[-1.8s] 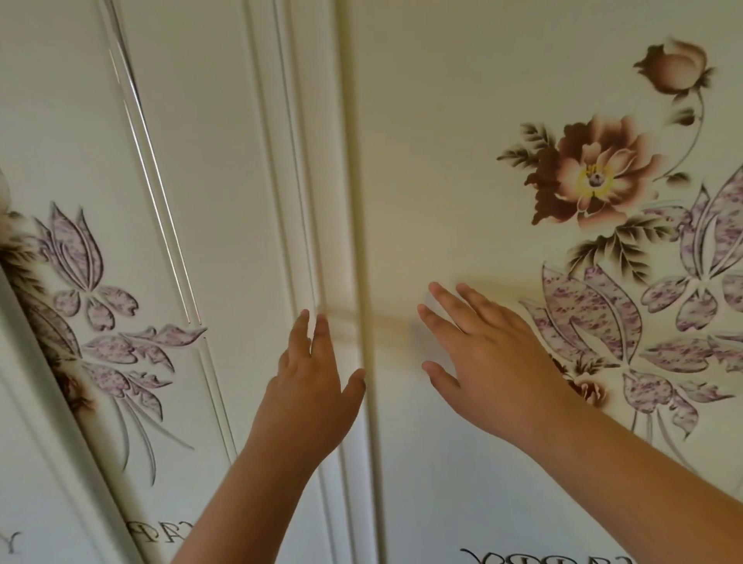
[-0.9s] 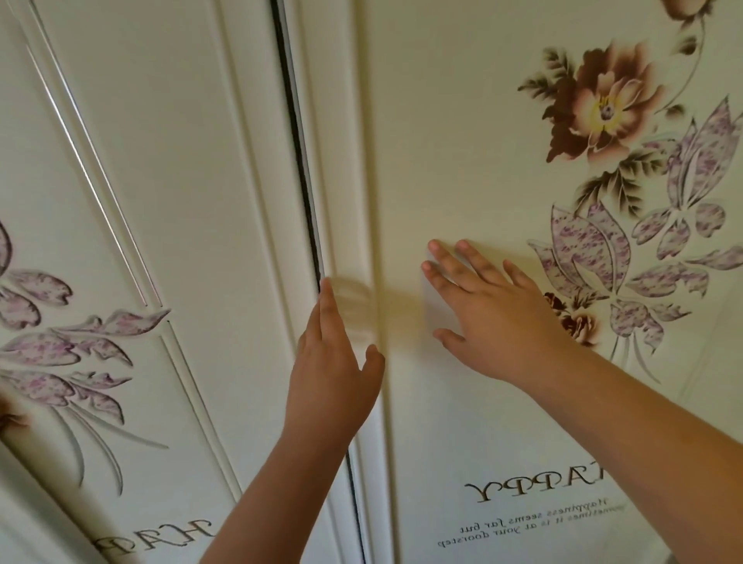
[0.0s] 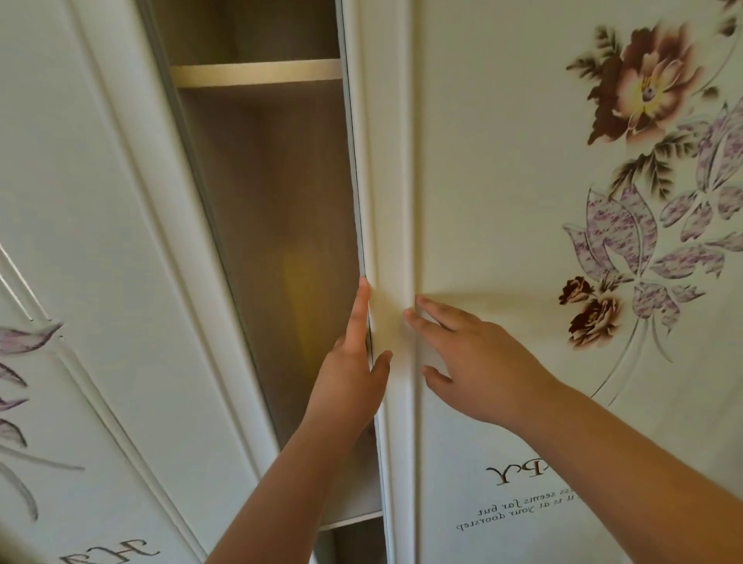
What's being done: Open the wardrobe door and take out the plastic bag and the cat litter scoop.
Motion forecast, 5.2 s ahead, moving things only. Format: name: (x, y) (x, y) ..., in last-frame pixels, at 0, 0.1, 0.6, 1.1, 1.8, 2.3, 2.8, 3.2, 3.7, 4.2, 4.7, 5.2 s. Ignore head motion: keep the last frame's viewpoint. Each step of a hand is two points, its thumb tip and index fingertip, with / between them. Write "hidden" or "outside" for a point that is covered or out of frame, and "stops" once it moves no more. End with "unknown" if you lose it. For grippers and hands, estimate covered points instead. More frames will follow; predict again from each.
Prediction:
white sliding wardrobe door with floral print: (639, 279) (653, 277) (723, 263) outside outside outside outside (597, 322) stops
left hand: (389, 354)/(358, 281) (397, 347)/(371, 279) (470, 327)/(452, 299) (543, 314)/(523, 290) (614, 301)/(592, 279) (644, 298)/(623, 278) (654, 296)/(633, 277) (646, 311)/(626, 286) (484, 394)/(475, 379) (409, 409)/(402, 393) (420, 391)/(411, 377) (426, 384)/(419, 373)
right hand: (421, 362)/(407, 302) (439, 358)/(425, 298) (515, 340)/(500, 286) (589, 324)/(578, 274) (657, 313)/(649, 263) (677, 312)/(675, 262) (688, 312)/(689, 261) (688, 312)/(689, 269) (558, 372)/(549, 350) (472, 391)/(469, 372) (466, 387)/(464, 373) (451, 399)/(458, 396)

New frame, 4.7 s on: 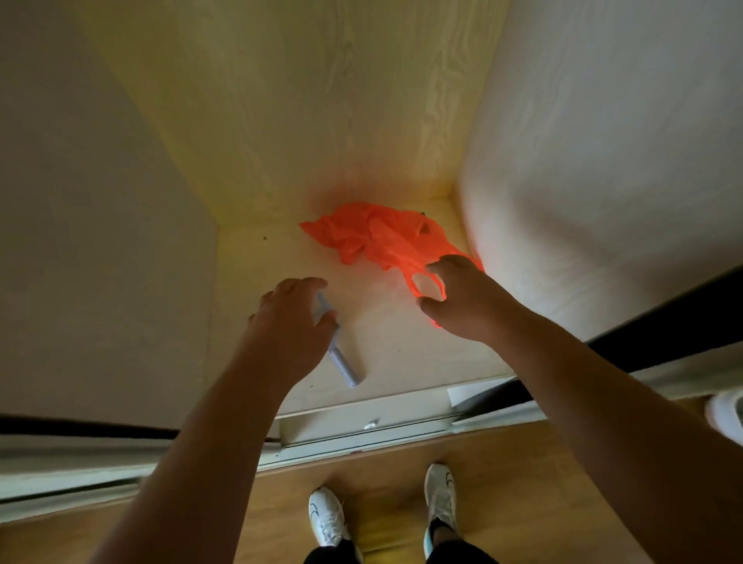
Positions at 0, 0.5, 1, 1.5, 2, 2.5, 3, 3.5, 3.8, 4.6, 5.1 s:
red plastic bag: (387, 237) (387, 237) (380, 230) (385, 222) (388, 252) (380, 212) (387, 220) (406, 282) (378, 296) (367, 327) (341, 299)
left hand: (330, 313)/(323, 280) (352, 289)/(346, 264) (355, 281)/(349, 257) (393, 277)/(357, 194) (360, 221)/(354, 228) (308, 139)/(312, 114) (391, 166)/(328, 47) (377, 206)/(379, 147) (391, 212)/(373, 177) (364, 220)/(335, 149) (241, 161)/(250, 138)
right hand: (419, 300)/(424, 269) (402, 288)/(416, 280) (401, 263)/(413, 267) (411, 213)/(405, 189) (420, 181)/(401, 120) (424, 155)/(479, 118) (376, 104)/(370, 98) (375, 173)/(371, 170) (397, 146)/(396, 138) (330, 182)/(323, 165) (297, 284)/(296, 179)

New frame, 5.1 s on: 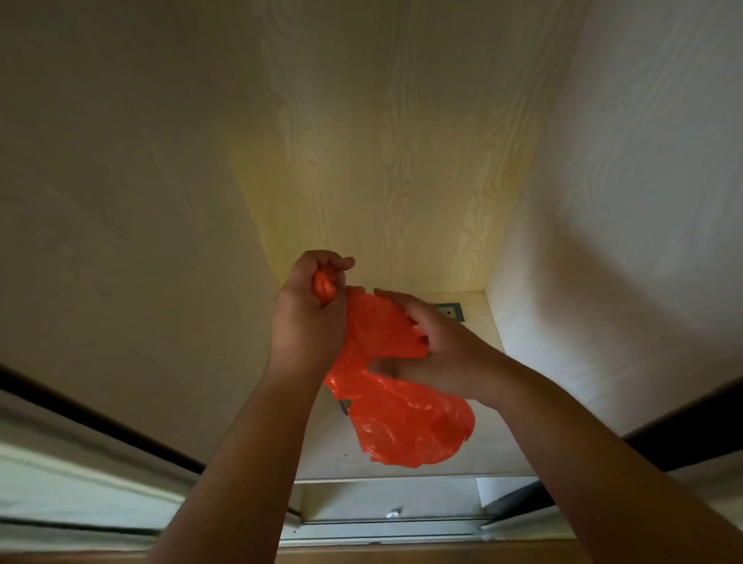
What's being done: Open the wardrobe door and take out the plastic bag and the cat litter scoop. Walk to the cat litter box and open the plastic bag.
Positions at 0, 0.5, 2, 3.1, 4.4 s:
red plastic bag: (389, 378) (363, 422) (282, 443) (395, 391) outside
gray slotted litter scoop: (345, 407) hidden (352, 406) (529, 302) hidden
left hand: (336, 279)/(345, 268) (361, 308)/(346, 307) (279, 379)/(279, 363) (402, 296)/(406, 282) outside
right hand: (366, 365)/(369, 293) (358, 373)/(355, 366) (366, 444)/(378, 423) (526, 312)/(533, 331) unknown

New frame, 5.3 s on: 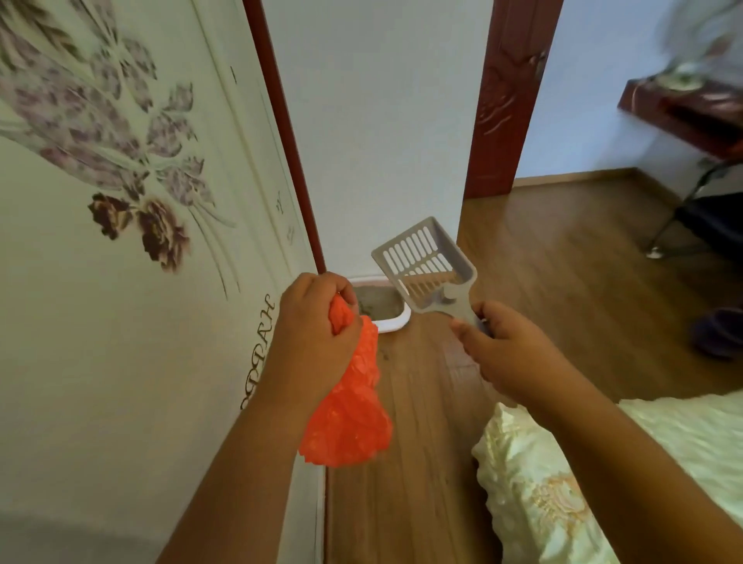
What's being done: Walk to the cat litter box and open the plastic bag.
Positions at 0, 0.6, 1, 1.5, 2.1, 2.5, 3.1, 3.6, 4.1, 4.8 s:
red plastic bag: (351, 395) (343, 310) (362, 254) (364, 226) (349, 200) (363, 201) (372, 240) (374, 284) (379, 307) (388, 299)
gray slotted litter scoop: (441, 285) (437, 239) (429, 193) (418, 179) (395, 168) (400, 173) (403, 215) (402, 266) (399, 288) (393, 271)
left hand: (356, 312)/(355, 300) (355, 248)/(356, 237) (361, 211)/(363, 199) (360, 194)/(363, 183) (355, 174)/(355, 167) (364, 181)/(366, 172) (369, 224)/(369, 218) (373, 270)/(373, 264) (378, 294)/(379, 289) (387, 286)/(383, 279)
right hand: (450, 319)/(453, 323) (441, 263)/(443, 265) (437, 210)/(436, 212) (424, 191)/(423, 195) (397, 177)/(399, 182) (405, 180)/(405, 184) (405, 220)/(406, 224) (405, 272)/(405, 275) (402, 294)/(401, 297) (391, 284)/(393, 284)

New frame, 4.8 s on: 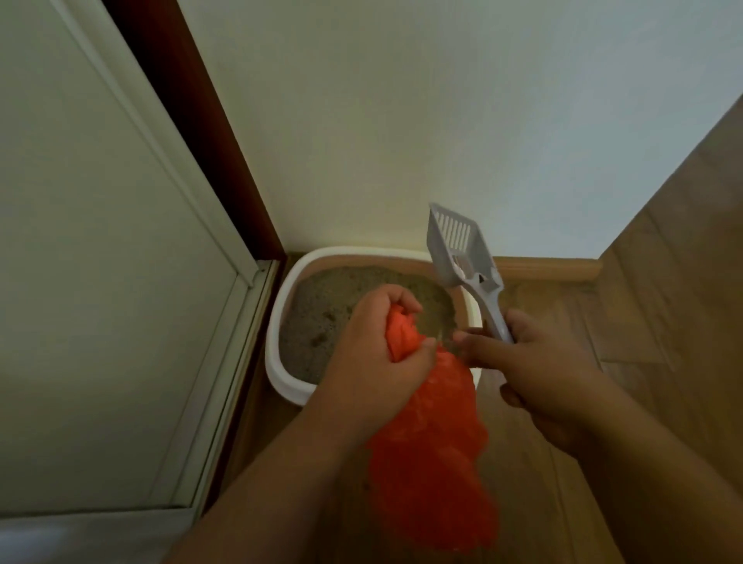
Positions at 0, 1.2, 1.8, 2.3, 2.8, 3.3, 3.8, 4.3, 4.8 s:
red plastic bag: (430, 430) (428, 360) (425, 381) (446, 393) (474, 392) (438, 341) (406, 396) (377, 394) (393, 392)
gray slotted litter scoop: (471, 267) (498, 233) (461, 261) (498, 239) (496, 243) (578, 238) (462, 242) (471, 285) (483, 308)
left hand: (432, 344)/(419, 309) (400, 304)/(404, 295) (367, 293)/(342, 252) (441, 310)/(362, 244) (424, 337)/(434, 327) (302, 249)/(307, 248) (402, 302)/(402, 280) (323, 290)/(303, 252) (273, 327)/(261, 225)
right hand: (454, 336)/(462, 331) (458, 318)/(475, 292) (435, 351)/(453, 321) (460, 319)/(476, 306) (464, 317)/(468, 301) (544, 313)/(556, 293) (448, 317)/(448, 292) (470, 342)/(484, 319) (501, 381)/(510, 340)

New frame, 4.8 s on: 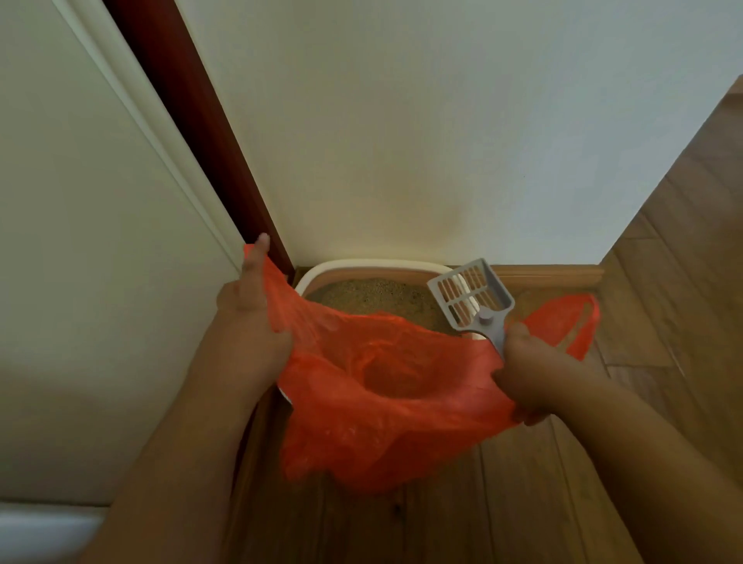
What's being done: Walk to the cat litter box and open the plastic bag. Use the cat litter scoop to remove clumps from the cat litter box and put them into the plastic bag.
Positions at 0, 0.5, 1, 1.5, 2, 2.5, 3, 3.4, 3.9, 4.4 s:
red plastic bag: (395, 390) (384, 417) (399, 428) (399, 419) (396, 439) (411, 444) (410, 457) (407, 459) (412, 457) (407, 449)
gray slotted litter scoop: (481, 309) (415, 335) (410, 343) (422, 332) (408, 346) (427, 353) (448, 382) (438, 379) (414, 360) (401, 358)
left hand: (281, 329)/(269, 234) (292, 356)/(308, 306) (374, 439)/(366, 415) (357, 456)/(363, 372) (351, 466)/(370, 396) (357, 439)/(393, 417) (353, 500)/(356, 410) (352, 455)/(358, 392) (363, 425)/(376, 389) (348, 422)/(362, 382)
right hand: (501, 379)/(508, 340) (437, 394)/(443, 363) (439, 375)/(438, 369) (453, 368)/(451, 357) (427, 400)/(425, 387) (445, 400)/(442, 383) (464, 443)/(462, 399) (457, 410)/(465, 400) (430, 360)/(439, 367) (418, 357)/(424, 368)

